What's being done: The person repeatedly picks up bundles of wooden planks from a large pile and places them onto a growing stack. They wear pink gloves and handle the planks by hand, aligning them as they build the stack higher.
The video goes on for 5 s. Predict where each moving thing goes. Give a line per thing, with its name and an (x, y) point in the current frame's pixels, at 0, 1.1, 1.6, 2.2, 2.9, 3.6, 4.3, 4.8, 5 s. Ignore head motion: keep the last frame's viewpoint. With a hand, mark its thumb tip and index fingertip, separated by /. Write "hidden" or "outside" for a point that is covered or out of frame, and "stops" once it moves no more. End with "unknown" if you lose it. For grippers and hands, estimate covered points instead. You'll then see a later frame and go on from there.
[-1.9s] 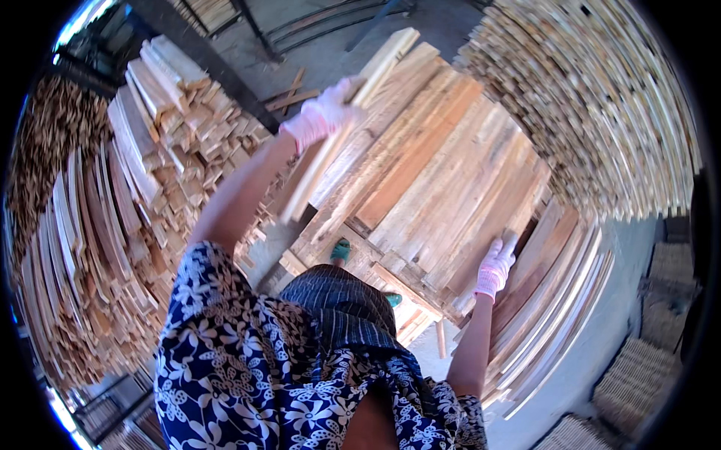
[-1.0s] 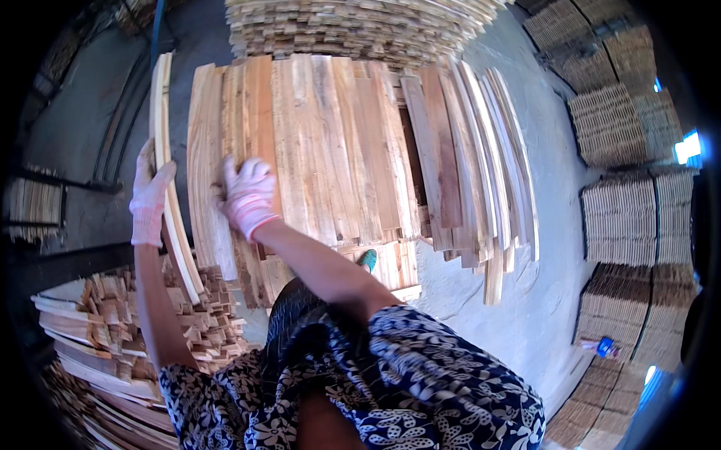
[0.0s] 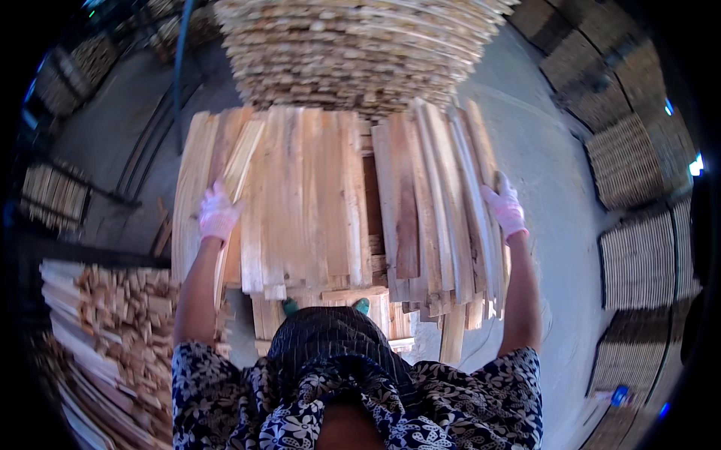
bundle of pale knotted planks: (231, 193) (252, 321) (277, 309) (271, 317) (275, 308) (247, 254) (260, 249) stops
bundle of narrow tan planks: (491, 186) (267, 121) (270, 123) (277, 119) stops
left hand: (244, 202)/(222, 178) (244, 315)/(253, 314) (260, 298)/(268, 292) (254, 304)/(259, 300) (252, 301)/(260, 299) (249, 272)/(245, 266) (364, 259)/(355, 234) (465, 235)/(455, 200) (468, 235)/(459, 194)
right hand: (488, 191)/(501, 175) (294, 130)/(274, 109) (297, 128)/(274, 111) (302, 176)/(281, 156) (360, 270)/(349, 243) (326, 291)/(308, 252) (424, 205)/(439, 181) (471, 215)/(496, 200) (489, 213)/(504, 196)

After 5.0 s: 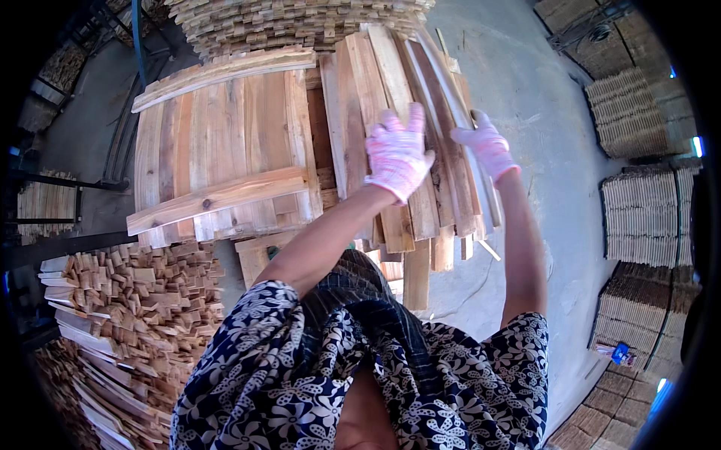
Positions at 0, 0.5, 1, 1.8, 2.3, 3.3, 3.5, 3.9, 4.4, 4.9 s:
thin light wooden plank: (394, 129) (396, 136) (385, 140) (261, 123) (157, 161) (175, 132) (128, 150) (134, 217) (130, 221) (121, 194)
cream wooden plank: hidden hidden (372, 123) (246, 131) (157, 157) (157, 157) (157, 157) (157, 157) (137, 164) (138, 165)
grey-brown knotted plank: hidden hidden hidden (248, 130) (160, 147) (163, 156) (163, 156) (158, 163) (138, 172) (145, 173)
orange wooden plank: hidden hidden hidden (343, 124) (235, 135) (235, 124) (235, 124) (210, 139) (166, 155) (159, 161)
yellowish wooden plank: hidden hidden (434, 125) (347, 114) (222, 130) (282, 105) (285, 120) (214, 123) (176, 146) (177, 154)
left hand: (427, 157)/(409, 111) (415, 147)/(381, 107) (390, 147)/(359, 131) (286, 133)/(292, 105) (169, 156)/(163, 150) (198, 122)/(182, 105) (147, 139)/(133, 124) (138, 186)/(140, 179) (134, 190)/(137, 180) (126, 181)/(123, 165)
right hand: (453, 132)/(472, 114) (442, 147)/(472, 125) (439, 147)/(439, 145) (354, 148)/(354, 138) (231, 140)/(264, 108) (282, 118)/(300, 82) (281, 118)/(304, 93) (206, 130)/(237, 100) (168, 150)/(194, 115) (189, 152)/(206, 122)

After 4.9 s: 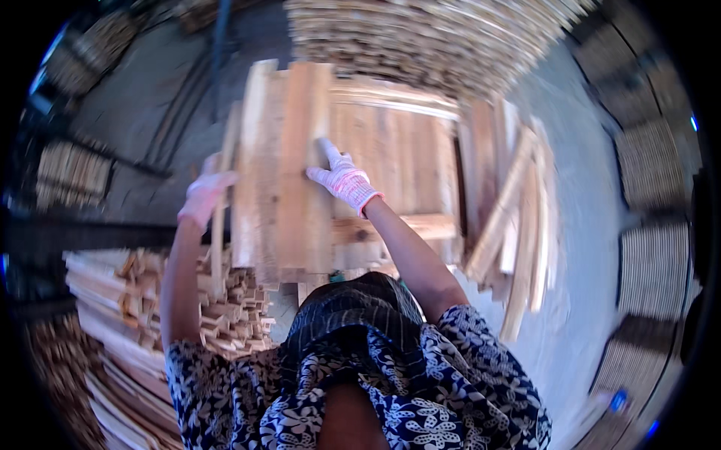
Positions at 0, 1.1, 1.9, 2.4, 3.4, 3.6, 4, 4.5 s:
thin light wooden plank: (223, 191) (244, 169) stops
tan-brown wooden plank: (504, 202) (365, 169) (341, 175) stops
wide brown grained plank: hidden hidden hidden (503, 190) (502, 192) (491, 190) (441, 177) (399, 175)
golden wooden plank: hidden hidden (524, 250) (532, 233) (554, 223) (537, 208) (543, 200) (440, 166)
left hand: (235, 179)/(224, 158) (256, 144)/(234, 146) (296, 143)/(280, 119) (513, 210)/(484, 175) (520, 214)/(503, 175) (507, 201)/(485, 163) (452, 198)/(422, 150) (398, 187)/(395, 160)
right hand: (327, 169)/(347, 142) (345, 157)/(360, 139) (474, 188)/(491, 174) (512, 297)/(521, 277) (549, 229)/(552, 213) (520, 225)/(533, 208) (528, 229)/(540, 210) (421, 208)/(442, 183)

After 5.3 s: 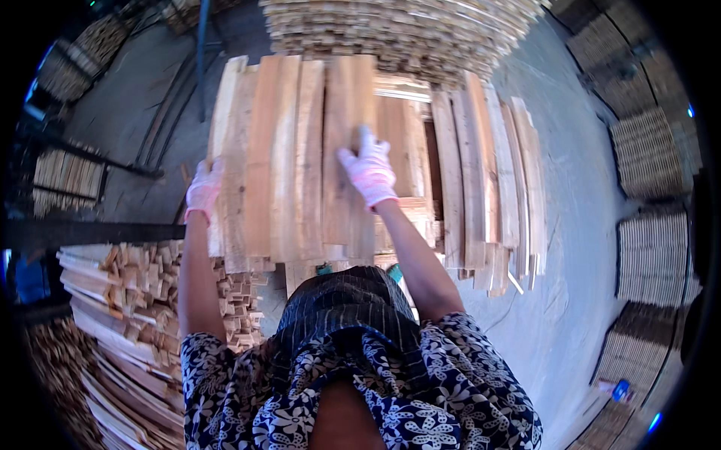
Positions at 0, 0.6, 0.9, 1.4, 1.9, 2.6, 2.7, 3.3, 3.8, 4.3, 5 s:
pale knotted plank: (449, 178) (449, 178) (436, 179) (452, 180) (452, 180) (381, 153) (374, 157) (384, 157) stops
whitish rough plank: hidden hidden (506, 171) (500, 167) (497, 175) (497, 181) (448, 166) (408, 157) stops
narrow rough pale plank: hidden hidden hidden hidden hidden hidden hidden (456, 177) (459, 168) (444, 176) (437, 165)
left hand: (212, 174)/(214, 160) (457, 186)/(442, 163) (449, 174)/(428, 168) (469, 170)/(443, 168) (467, 171)/(436, 163) (386, 146)/(374, 121) (388, 153)/(373, 127) (216, 152)/(206, 154) (204, 149)/(199, 156) (206, 150)/(202, 153) (258, 105)/(238, 85)
right hand: (341, 152)/(368, 128) (495, 173)/(509, 168) (493, 166)/(503, 160) (485, 173)/(499, 152) (484, 196)/(500, 176) (484, 191)/(495, 166) (439, 173)/(451, 148) (440, 177)/(454, 154) (443, 169)/(466, 140) (430, 175)/(451, 153) (429, 161)/(441, 145)

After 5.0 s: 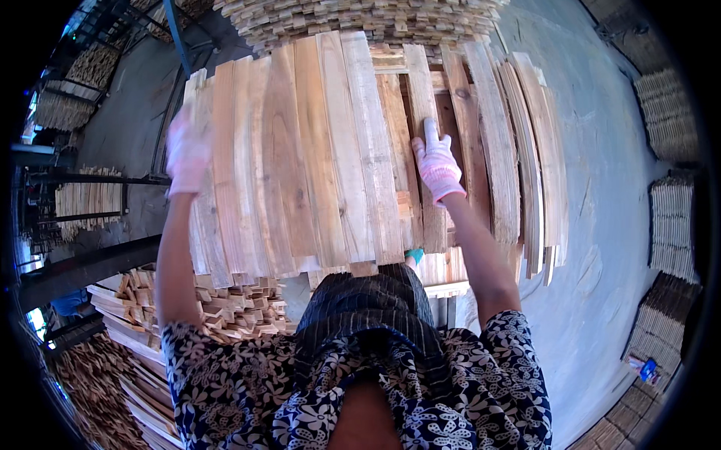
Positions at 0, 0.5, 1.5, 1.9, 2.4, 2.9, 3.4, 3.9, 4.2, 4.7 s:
bunch of tan planks with dark knot: (467, 141) (467, 141) (468, 170) (470, 177) (467, 166) (432, 179) (286, 205) (308, 203) (306, 207) (306, 198)
bunch of tan wooden planks: hidden hidden (540, 156) (543, 164) (544, 166) (567, 175) (486, 157) (417, 150) (426, 158) (417, 147)
left hand: (221, 122)/(199, 107) (387, 71)/(390, 48) (468, 147)/(441, 129) (480, 148)/(449, 137) (486, 154)/(444, 124) (435, 144)/(408, 108) (276, 153)/(253, 135) (333, 164)/(313, 133) stops
right hand: (419, 141)/(434, 120) (420, 122)/(432, 116) (542, 156)/(560, 151) (555, 162)/(557, 164) (550, 164)/(553, 163) (561, 175)/(569, 164) (497, 161)/(505, 143) (394, 146)/(433, 109) (407, 155)/(435, 116) (394, 140)/(413, 101)

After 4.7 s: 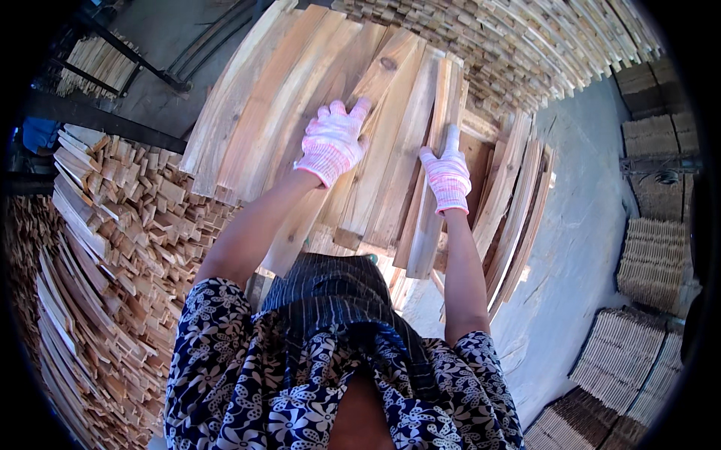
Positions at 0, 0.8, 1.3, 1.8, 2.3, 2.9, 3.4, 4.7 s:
bunch of tan planks with dark knot: (336, 152) (335, 138) (332, 137) (272, 136) (243, 249) (289, 234) (283, 250) (274, 208)
thick rough-edged plank: (504, 186) (504, 186) (488, 192) (480, 160) (345, 120) (395, 33) (363, 19) (342, 19)
left hand: (362, 140)/(359, 104) (354, 133)/(355, 98) (354, 135)/(351, 95) (286, 109)/(273, 68) (240, 237)/(256, 225) (298, 231)/(314, 223) (323, 263)/(330, 266) (298, 221)/(294, 215)
right hand: (422, 150)/(453, 129) (415, 139)/(449, 127) (488, 178)/(504, 165) (469, 169)/(482, 128) (359, 141)/(355, 101) (377, 41)/(377, 9) (350, 16)/(354, 12) (329, 24)/(325, 4)

